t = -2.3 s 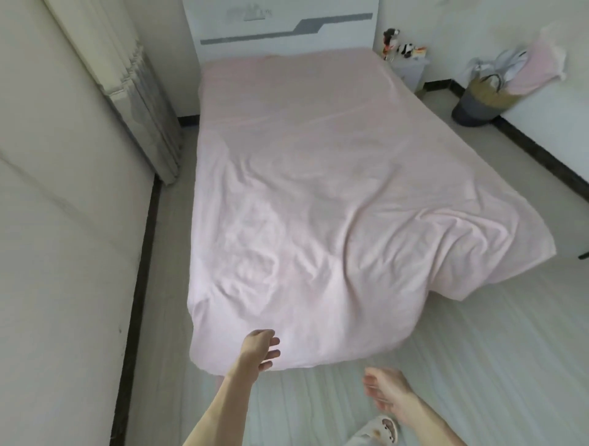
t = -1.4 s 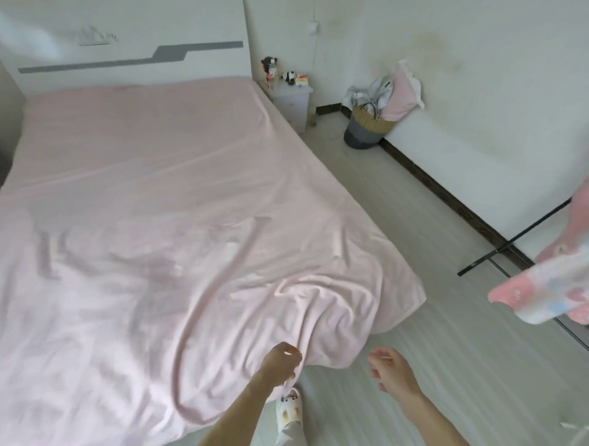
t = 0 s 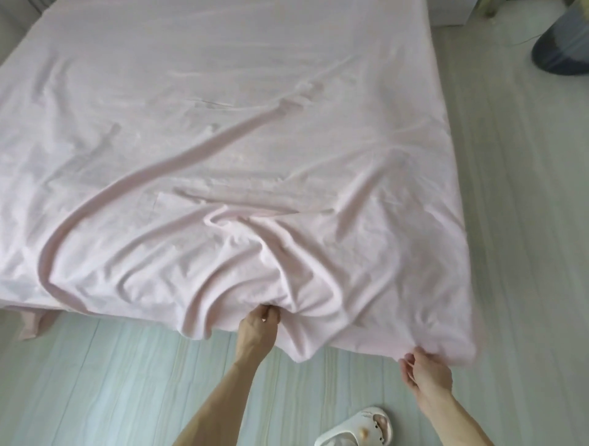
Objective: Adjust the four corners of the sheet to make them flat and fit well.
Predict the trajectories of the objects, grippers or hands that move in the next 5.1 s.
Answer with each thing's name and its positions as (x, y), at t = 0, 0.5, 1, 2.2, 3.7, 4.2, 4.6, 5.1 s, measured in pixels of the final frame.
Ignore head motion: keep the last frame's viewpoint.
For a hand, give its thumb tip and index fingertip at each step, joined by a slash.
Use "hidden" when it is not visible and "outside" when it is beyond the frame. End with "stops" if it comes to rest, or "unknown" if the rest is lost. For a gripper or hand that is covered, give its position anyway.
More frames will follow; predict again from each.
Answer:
pink bed sheet: (248, 120) (263, 157) (267, 195) (229, 142) (99, 109) (106, 77) (120, 92) (121, 114)
left hand: (271, 309)/(276, 323) (260, 315)/(267, 334) (281, 365)/(284, 374) (233, 344)/(230, 344) outside/(5, 296) (29, 272)/(38, 283) (18, 275)/(29, 288) (2, 275)/(16, 291)
right hand: (418, 351)/(412, 357) (448, 392)/(440, 401) (454, 387)/(447, 389) (380, 361)/(374, 364) (117, 316)/(106, 322) (168, 287)/(172, 291) (185, 289)/(184, 295) (175, 298)/(171, 310)

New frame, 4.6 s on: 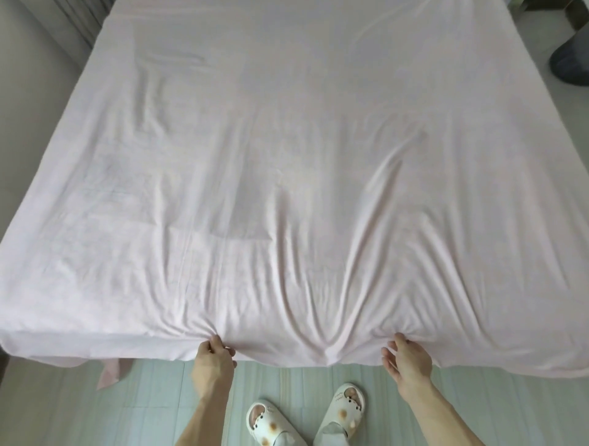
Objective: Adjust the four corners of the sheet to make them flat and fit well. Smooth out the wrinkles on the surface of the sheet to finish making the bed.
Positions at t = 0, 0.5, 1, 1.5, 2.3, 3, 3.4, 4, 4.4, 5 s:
pink bed sheet: (299, 133) (310, 158) (316, 167) (340, 163) (374, 141) (300, 99) stops
left hand: (212, 339)/(225, 352) (209, 344)/(222, 358) (225, 343)/(230, 353) (310, 278)/(303, 255) (371, 275)/(359, 254) (180, 212)/(185, 194) outside outside outside outside
right hand: (396, 334)/(390, 339) (409, 348)/(402, 360) (408, 361)/(399, 372) (412, 276)/(419, 255) (557, 281)/(570, 274) (302, 211)/(300, 196) outside outside outside outside

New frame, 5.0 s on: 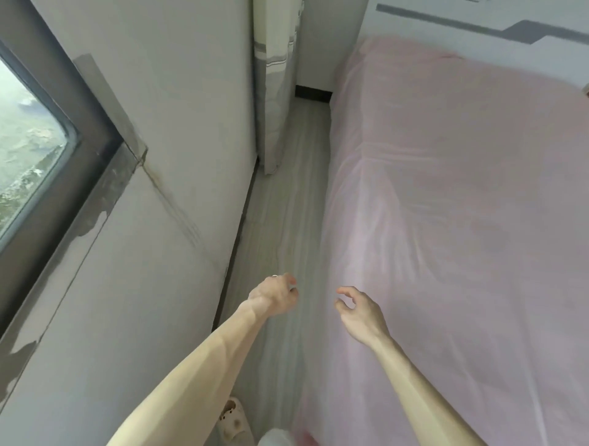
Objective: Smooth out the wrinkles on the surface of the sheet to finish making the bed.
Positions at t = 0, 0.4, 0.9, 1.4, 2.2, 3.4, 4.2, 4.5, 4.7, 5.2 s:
pink bed sheet: (474, 230) (474, 230) (474, 230) (474, 230) (474, 230) (456, 25) (425, 39) (415, 36) (410, 33) (417, 37)
left hand: (291, 287)/(293, 281) (310, 182)/(311, 185) (327, 72)/(325, 78) (352, 17)/(352, 24) (380, 10)/(380, 12) (403, 26)/(407, 23) (366, 42)/(365, 47) (361, 32)/(355, 37) (360, 29)/(351, 37) (355, 45)/(354, 47)
right hand: (339, 299)/(336, 288) (350, 199)/(350, 195) (363, 82)/(362, 82) (374, 23)/(375, 27) (393, 23)/(394, 28) (414, 31)/(416, 38) (394, 39)/(393, 40) (388, 36)/(387, 37) (382, 31)/(380, 36) (367, 39)/(371, 48)

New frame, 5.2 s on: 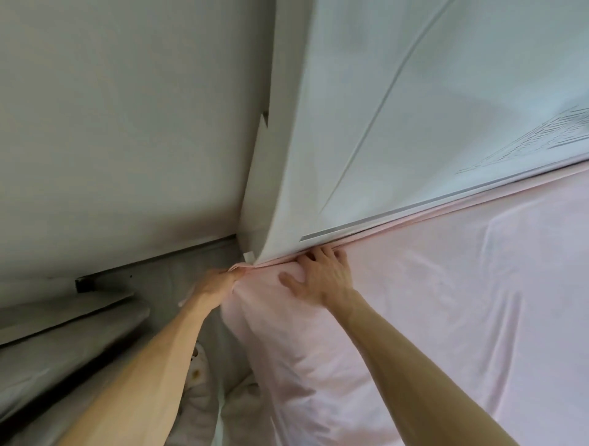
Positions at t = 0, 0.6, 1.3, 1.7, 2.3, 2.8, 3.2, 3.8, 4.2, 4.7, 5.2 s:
pink bed sheet: (460, 313) (449, 302) (436, 298) (422, 311) (388, 316) (399, 302) (476, 335) (578, 367) outside (588, 291) (588, 275)
left hand: (247, 267)/(250, 275) (234, 269)/(240, 289) (240, 261)/(247, 272) (241, 262)/(247, 278) (231, 267)/(246, 278) (234, 254)/(236, 254) (262, 283)/(260, 288) (408, 315)/(427, 294) (478, 272)/(490, 260) (482, 212)/(474, 197) (507, 203)/(477, 206)
right hand: (283, 272)/(298, 262) (283, 280)/(293, 261) (290, 271)/(299, 254) (291, 269)/(299, 257) (290, 283)/(305, 261) (280, 267)/(292, 264) (340, 293)/(355, 267) (508, 400)/(521, 414) (461, 298)/(475, 281) (504, 255)/(522, 259) (519, 238)/(535, 238)

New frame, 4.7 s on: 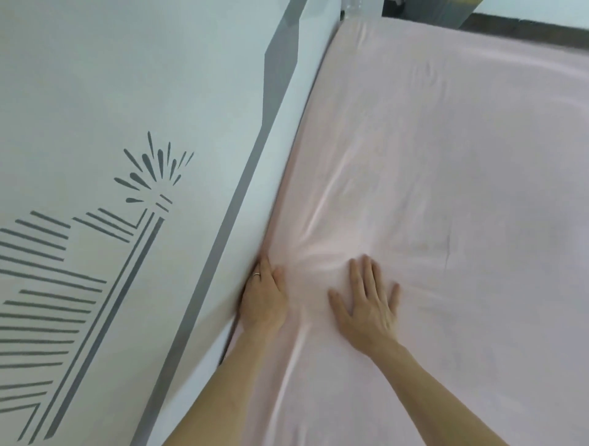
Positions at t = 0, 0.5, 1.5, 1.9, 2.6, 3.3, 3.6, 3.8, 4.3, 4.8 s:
pink bed sheet: (433, 230) (417, 202) (446, 187) (451, 212) (465, 309) (470, 389) (479, 422) (502, 445) outside outside
left hand: (275, 269)/(260, 254) (284, 231)/(277, 249) (329, 169)/(320, 144) (313, 217)/(309, 195) (268, 351)/(264, 318) outside/(296, 445) outside outside outside outside
right hand: (335, 290)/(359, 258) (332, 246)/(347, 216) (368, 202)/(378, 183) (373, 284)/(397, 251) (370, 430)/(403, 376) outside outside outside outside outside

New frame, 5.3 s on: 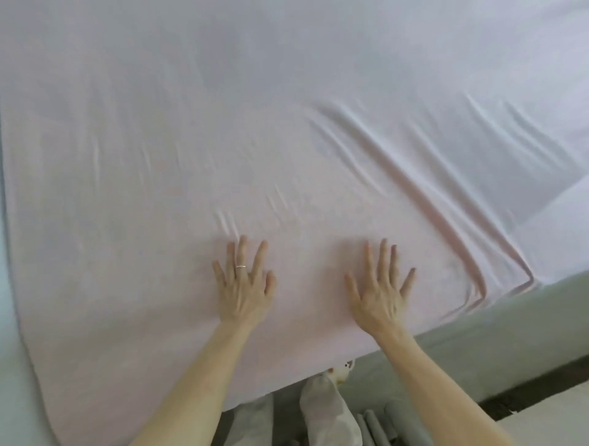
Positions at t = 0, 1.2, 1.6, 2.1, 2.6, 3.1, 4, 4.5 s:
pink bed sheet: (294, 166) (256, 140) (253, 135) (312, 114) (426, 99) (464, 98) (482, 106) (474, 84)
left hand: (269, 277)/(261, 250) (180, 242)/(169, 222) (181, 241)/(172, 224) (274, 206)/(268, 185) (381, 195)/(375, 175) (470, 266)/(450, 231) (468, 302)/(459, 267) (453, 218)/(439, 186)
right hand: (352, 273)/(371, 243) (275, 191)/(278, 169) (317, 176)/(327, 154) (418, 159)/(430, 143) (448, 215)/(452, 191) (579, 235)/outside (549, 231)/(565, 207) (493, 201)/(486, 178)

